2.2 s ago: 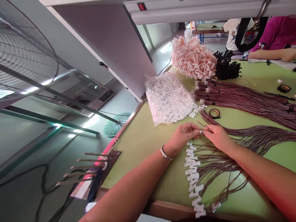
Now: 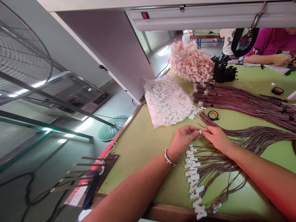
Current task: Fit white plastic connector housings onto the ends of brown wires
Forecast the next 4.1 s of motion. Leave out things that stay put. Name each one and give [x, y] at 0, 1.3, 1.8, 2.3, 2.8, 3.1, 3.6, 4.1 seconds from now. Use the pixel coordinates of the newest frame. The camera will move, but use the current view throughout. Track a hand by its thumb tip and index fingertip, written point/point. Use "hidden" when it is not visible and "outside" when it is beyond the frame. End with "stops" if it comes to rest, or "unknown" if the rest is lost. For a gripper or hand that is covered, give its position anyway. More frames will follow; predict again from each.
white connector housing: [200, 133] [200, 133] [200, 133] [199, 133] [197, 142] [195, 147] stops
brown wire: [208, 131] [208, 132] [208, 132] [207, 131] [214, 150] [212, 148] stops
left hand: [202, 132]/[199, 131] [203, 134]/[199, 134] [202, 133]/[199, 134] [199, 134]/[197, 134] [198, 151]/[197, 153] [182, 119]/[181, 112] [182, 106]/[176, 108] [181, 111]/[180, 110]

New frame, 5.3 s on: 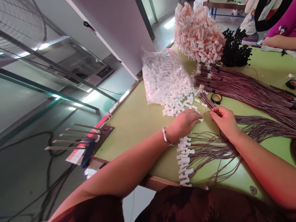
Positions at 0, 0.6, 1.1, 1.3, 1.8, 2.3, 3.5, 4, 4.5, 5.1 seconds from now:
white connector housing: [200, 120] [197, 115] [197, 116] [199, 119] [199, 118] [199, 119] [195, 113] [197, 116] [198, 118] [200, 119]
brown wire: [214, 112] [210, 116] [210, 117] [209, 119] [210, 119] [209, 121] [210, 118] [210, 118] [210, 119] [209, 121]
left hand: [200, 119]/[203, 120] [198, 112]/[197, 114] [200, 119]/[200, 116] [201, 121]/[202, 119] [202, 120]/[201, 118] [202, 121]/[202, 119] [197, 115]/[197, 113] [200, 118]/[200, 116] [201, 120]/[201, 118] [203, 120]/[202, 121]
right hand: [210, 113]/[211, 115] [208, 118]/[208, 120] [208, 118]/[207, 120] [207, 120]/[207, 122] [205, 120]/[207, 124] [204, 121]/[207, 125] [207, 119]/[209, 123] [207, 119]/[208, 123] [206, 120]/[206, 121] [206, 121]/[205, 123]

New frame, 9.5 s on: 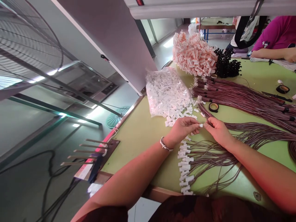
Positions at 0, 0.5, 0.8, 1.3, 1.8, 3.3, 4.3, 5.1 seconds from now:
white connector housing: [201, 125] [192, 133] [192, 133] hidden hidden hidden hidden hidden
white connector housing: hidden [194, 119] [198, 125] [197, 125] [197, 125] stops
left hand: [201, 126]/[201, 123] [195, 122]/[193, 121] [198, 125]/[197, 124] [197, 125]/[196, 124] [197, 126]/[197, 125] [201, 129]/[198, 127] [200, 130]/[200, 130] [202, 129]/[199, 127]

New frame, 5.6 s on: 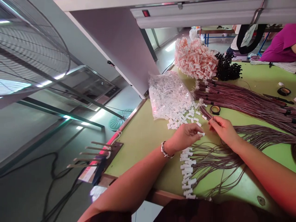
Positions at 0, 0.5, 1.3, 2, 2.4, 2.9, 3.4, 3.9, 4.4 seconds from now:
white connector housing: [202, 134] [194, 162] stops
brown wire: [216, 137] [214, 161] stops
brown wire: hidden [207, 125] [208, 129] [209, 124] [210, 125] [210, 128] [210, 130] stops
left hand: [203, 139]/[204, 138] [197, 135]/[195, 131] [200, 132]/[202, 131] [195, 122]/[198, 126] [199, 129]/[200, 126] [202, 130]/[202, 132] [201, 132]/[202, 132] [202, 129]/[201, 130] [204, 131]/[201, 131]
right hand: [209, 123]/[211, 128] [206, 126]/[203, 127] [206, 131]/[208, 132] [207, 126]/[208, 129] [206, 127]/[208, 131] [203, 128]/[207, 133] [204, 130]/[208, 135] stops

